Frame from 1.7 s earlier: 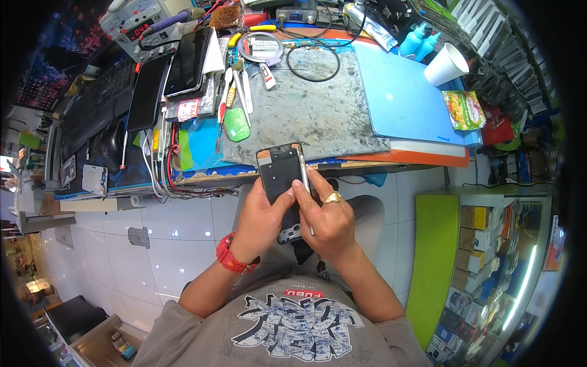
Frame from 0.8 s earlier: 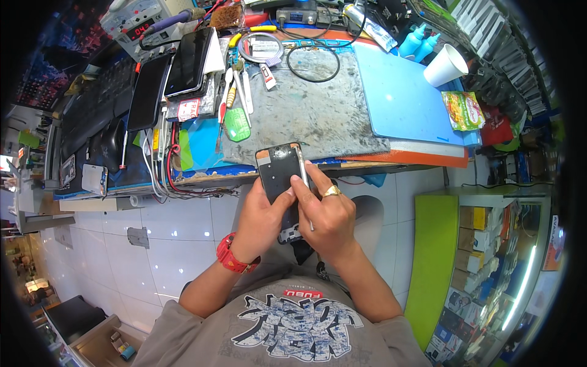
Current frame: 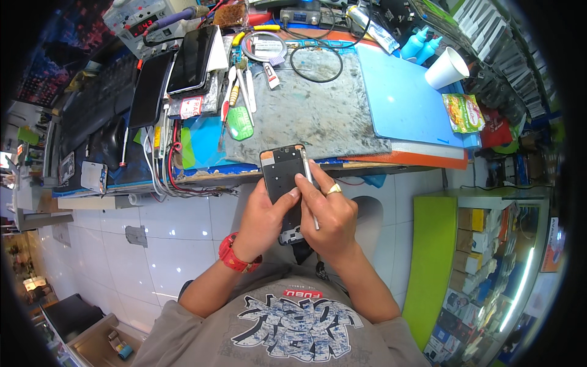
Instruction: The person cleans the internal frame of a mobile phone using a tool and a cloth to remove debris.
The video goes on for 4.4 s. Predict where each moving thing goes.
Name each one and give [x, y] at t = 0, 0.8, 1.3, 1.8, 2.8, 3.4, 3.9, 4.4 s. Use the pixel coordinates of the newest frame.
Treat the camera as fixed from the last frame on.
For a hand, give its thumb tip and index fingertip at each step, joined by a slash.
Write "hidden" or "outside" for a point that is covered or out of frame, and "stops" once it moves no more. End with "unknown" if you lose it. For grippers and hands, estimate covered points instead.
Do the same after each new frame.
silver metal scraping tool: [310, 187] [328, 181] [313, 183] [312, 187] [318, 141] [349, 169] [329, 160] [353, 174]
right hand: [305, 195]/[301, 176] [322, 188]/[313, 174] [310, 189]/[303, 171] [308, 197]/[304, 179] [308, 151]/[309, 141] [331, 175]/[335, 171] [311, 163]/[315, 157] [340, 178]/[342, 174]

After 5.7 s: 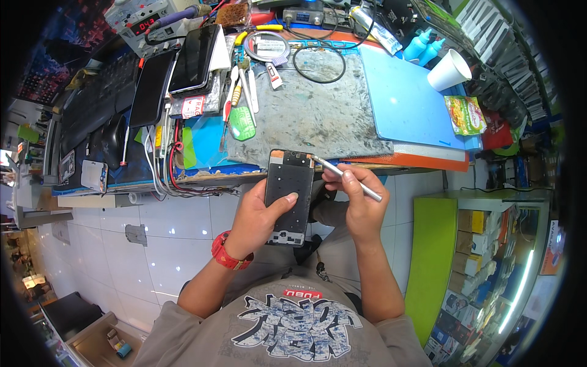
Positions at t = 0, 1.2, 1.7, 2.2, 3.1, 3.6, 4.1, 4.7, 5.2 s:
silver metal scraping tool: [346, 177] [341, 164] [340, 164] [346, 164] [352, 167] [338, 171] [338, 169] [335, 166] [337, 173]
right hand: [348, 173]/[338, 166] [341, 158]/[333, 156] [341, 158]/[333, 156] [343, 159]/[337, 156] [347, 162]/[341, 159] [336, 167]/[330, 163] [336, 165]/[330, 162] [332, 161]/[326, 159] [332, 168]/[328, 164]

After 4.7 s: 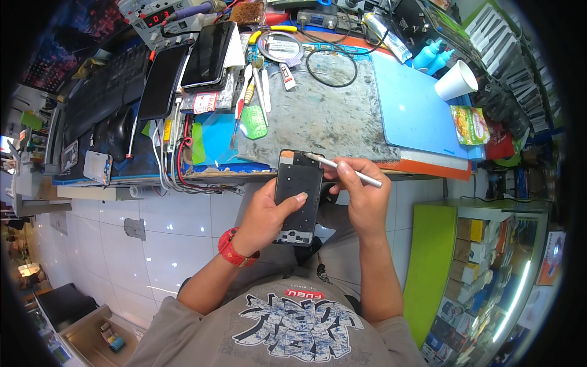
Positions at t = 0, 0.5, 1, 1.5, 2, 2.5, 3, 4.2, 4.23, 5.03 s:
black phone frame: [297, 196] [298, 197] [299, 196] [297, 197] [297, 196] [300, 196] [300, 196] [298, 198] [297, 198] [293, 174]
silver metal scraping tool: [344, 169] [345, 175] [339, 173] [345, 172] [360, 171] [333, 147] [372, 183] [330, 163] [331, 163] [370, 171]
left hand: [303, 197]/[305, 182] [304, 196]/[305, 183] [303, 196]/[305, 184] [303, 196]/[304, 182] [303, 197]/[305, 183] [306, 197]/[309, 182] [305, 197]/[308, 185] [305, 199]/[307, 187] [304, 201]/[307, 188] [241, 182]/[276, 166]
right hand: [342, 163]/[335, 161] [341, 171]/[337, 167] [332, 170]/[330, 166] [340, 167]/[335, 165] [350, 172]/[348, 161] [328, 156]/[322, 150] [357, 177]/[356, 160] [326, 167]/[319, 156] [328, 165]/[320, 155] [350, 164]/[349, 156]

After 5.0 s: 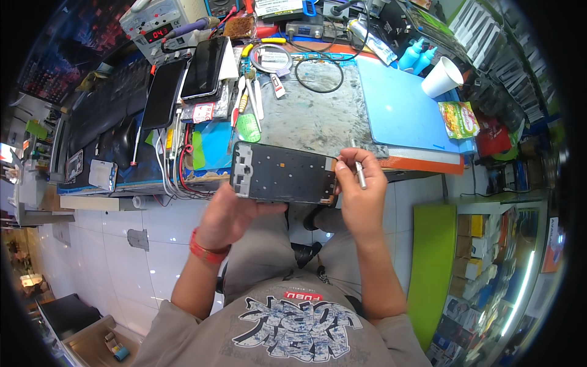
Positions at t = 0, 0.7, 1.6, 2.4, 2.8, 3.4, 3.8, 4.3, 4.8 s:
silver metal scraping tool: [359, 170] [341, 199] [353, 185] [352, 168] [360, 167] [351, 167] [353, 168] [329, 164] [315, 159]
left hand: [237, 183]/[269, 169] [280, 170]/[282, 166] [279, 173]/[279, 167] [284, 171]/[288, 168] [282, 172]/[286, 167] [282, 171]/[282, 164] [283, 172]/[284, 165] stops
right hand: [339, 164]/[338, 157] [338, 201]/[340, 190] [351, 182]/[345, 175] [353, 162]/[345, 160] [358, 161]/[350, 159] [354, 162]/[346, 159] [347, 165]/[342, 161] [331, 163]/[325, 160] [313, 158]/[309, 156]

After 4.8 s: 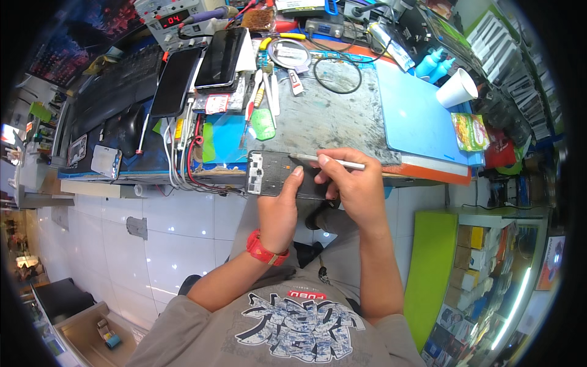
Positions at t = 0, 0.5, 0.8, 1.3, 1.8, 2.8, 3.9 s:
black phone frame: [293, 176] [295, 177] [311, 183] [309, 184] [308, 185] [302, 188] [300, 187]
silver metal scraping tool: [328, 161] [323, 163] [369, 193] [360, 195] [351, 197] [337, 198] [322, 191]
left hand: [296, 171]/[298, 165] [300, 174]/[301, 168] [318, 182]/[319, 176] unknown
right hand: [327, 159]/[322, 157] [319, 161]/[315, 158] [367, 192]/[363, 185] unknown

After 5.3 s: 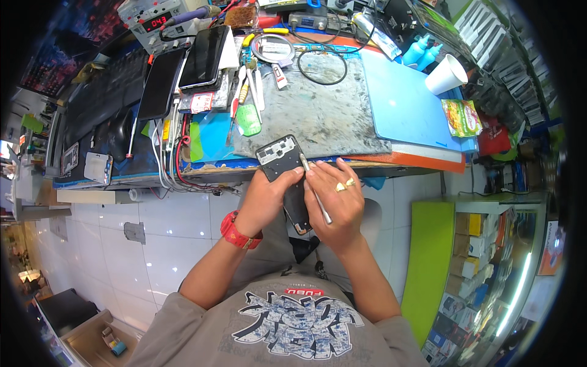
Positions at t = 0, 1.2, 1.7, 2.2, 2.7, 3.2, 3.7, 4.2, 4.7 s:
black phone frame: [291, 182] [289, 183] [291, 183] [288, 184] [290, 191] [289, 192] [290, 193] [289, 191] [283, 196]
silver metal scraping tool: [315, 187] [313, 184] [317, 192] [315, 189] [313, 185] [312, 184] [326, 176] [331, 173] [336, 172]
left hand: [298, 172]/[302, 168] [296, 171]/[301, 169] [295, 171]/[300, 168] [293, 173]/[299, 168] [295, 181]/[304, 176] [295, 181]/[303, 175] [295, 179]/[302, 174] [290, 176]/[299, 179] [286, 177]/[295, 182]

